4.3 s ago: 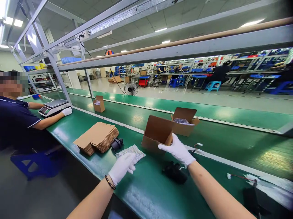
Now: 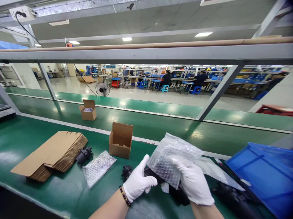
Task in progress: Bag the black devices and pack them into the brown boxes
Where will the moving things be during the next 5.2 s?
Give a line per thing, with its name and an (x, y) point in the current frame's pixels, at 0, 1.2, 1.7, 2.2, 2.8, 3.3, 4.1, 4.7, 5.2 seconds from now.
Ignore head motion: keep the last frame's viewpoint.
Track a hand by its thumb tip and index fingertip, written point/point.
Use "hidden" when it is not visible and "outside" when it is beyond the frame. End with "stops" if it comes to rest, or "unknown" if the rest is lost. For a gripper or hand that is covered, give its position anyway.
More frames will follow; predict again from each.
black device with cable and adapter: (152, 175) (148, 166) (147, 168) (147, 166) (147, 172) (148, 175) (135, 182) (133, 190) (121, 141)
bubble wrap bag: (173, 158) (157, 156) (154, 154) (156, 157) (152, 171) (150, 173) (156, 179) (142, 193) (131, 146)
left hand: (159, 181)/(147, 155) (147, 163)/(147, 165) (146, 163)/(140, 153) (147, 164)/(142, 168) (144, 164)/(143, 166) (137, 161)/(137, 167) (137, 186)/(134, 169) (136, 213)/(126, 165) (110, 150)/(113, 142)
right hand: (171, 157)/(168, 156) (159, 170)/(160, 166) (155, 168)/(156, 164) (151, 175)/(149, 176) (150, 175)/(148, 180) (160, 174)/(146, 171) (149, 176)/(159, 158) (131, 196)/(127, 180) (119, 145)/(125, 135)

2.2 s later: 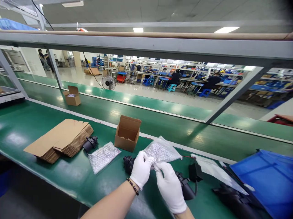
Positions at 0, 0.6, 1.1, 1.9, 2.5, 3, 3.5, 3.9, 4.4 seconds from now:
black device with cable and adapter: (153, 158) (152, 164) (153, 166) (139, 171) (136, 178) (131, 132) (121, 133) hidden hidden
bubble wrap bag: (161, 151) (156, 164) (155, 166) (160, 172) (144, 183) (140, 138) (129, 137) (123, 137) hidden
left hand: (152, 157)/(147, 160) (149, 157)/(149, 158) (142, 153)/(142, 158) (140, 175)/(138, 160) (138, 198)/(131, 156) (116, 140)/(119, 133) (120, 140)/(121, 142) stops
right hand: (156, 167)/(153, 168) (155, 167)/(152, 172) (166, 168)/(151, 164) (155, 168)/(165, 153) (135, 184)/(131, 169) (128, 136)/(134, 127) (121, 139)/(119, 132) (126, 138)/(125, 139) (124, 138)/(124, 140)

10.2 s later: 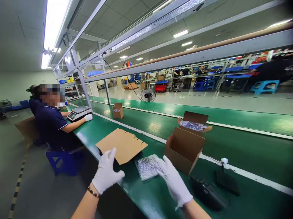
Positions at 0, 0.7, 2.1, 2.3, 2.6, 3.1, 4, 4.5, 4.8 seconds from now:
brown cardboard box: (121, 145) (145, 185) outside outside outside (187, 184) (181, 167) stops
black device with cable and adapter: (207, 193) (207, 193) (207, 193) (207, 193) (207, 193) (207, 193) (207, 193) (266, 176) (271, 180)
left hand: (119, 168)/(113, 147) (127, 173)/(120, 153) outside/(184, 206) outside outside/(171, 180) (164, 172)/(157, 154) outside/(261, 193) (264, 187)/(249, 181) (264, 184)/(258, 176)
right hand: (157, 158)/(159, 153) (166, 167)/(161, 159) unknown

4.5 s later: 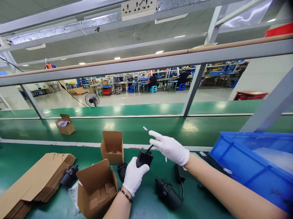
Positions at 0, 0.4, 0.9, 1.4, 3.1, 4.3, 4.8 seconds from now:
black device with cable and adapter: (144, 160) (143, 165) (143, 167) (154, 184) (148, 175) (145, 195) (127, 211)
bubble wrap bag: (192, 164) (192, 164) (191, 159) (162, 161) (161, 160) (161, 179) (165, 199)
left hand: (148, 165)/(144, 164) (143, 167)/(143, 160) (145, 169)/(144, 168) (154, 191)/(150, 166) (151, 184)/(151, 174) (141, 183)/(134, 191) (136, 215)/(131, 196)
right hand: (153, 144)/(149, 146) (145, 160)/(144, 170) (184, 157)/(194, 153) (176, 164)/(166, 157) (154, 179)/(151, 178) (144, 205)/(139, 208) (161, 197)/(162, 182)

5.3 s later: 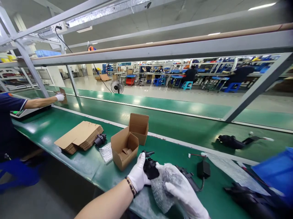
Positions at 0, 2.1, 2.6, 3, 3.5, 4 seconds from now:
brown cardboard box: (125, 148) (123, 151) (131, 153) (134, 153) (137, 154) (139, 153)
black device with cable and adapter: (151, 168) (119, 155) hidden hidden hidden hidden
bubble wrap bag: (165, 189) (126, 157) (124, 154) (129, 156) (136, 157) (136, 156)
right hand: (168, 181)/(165, 165) (124, 165)/(116, 151) (126, 160)/(124, 160) (131, 155)/(135, 159) (147, 157)/(148, 158) (148, 167)/(145, 165)

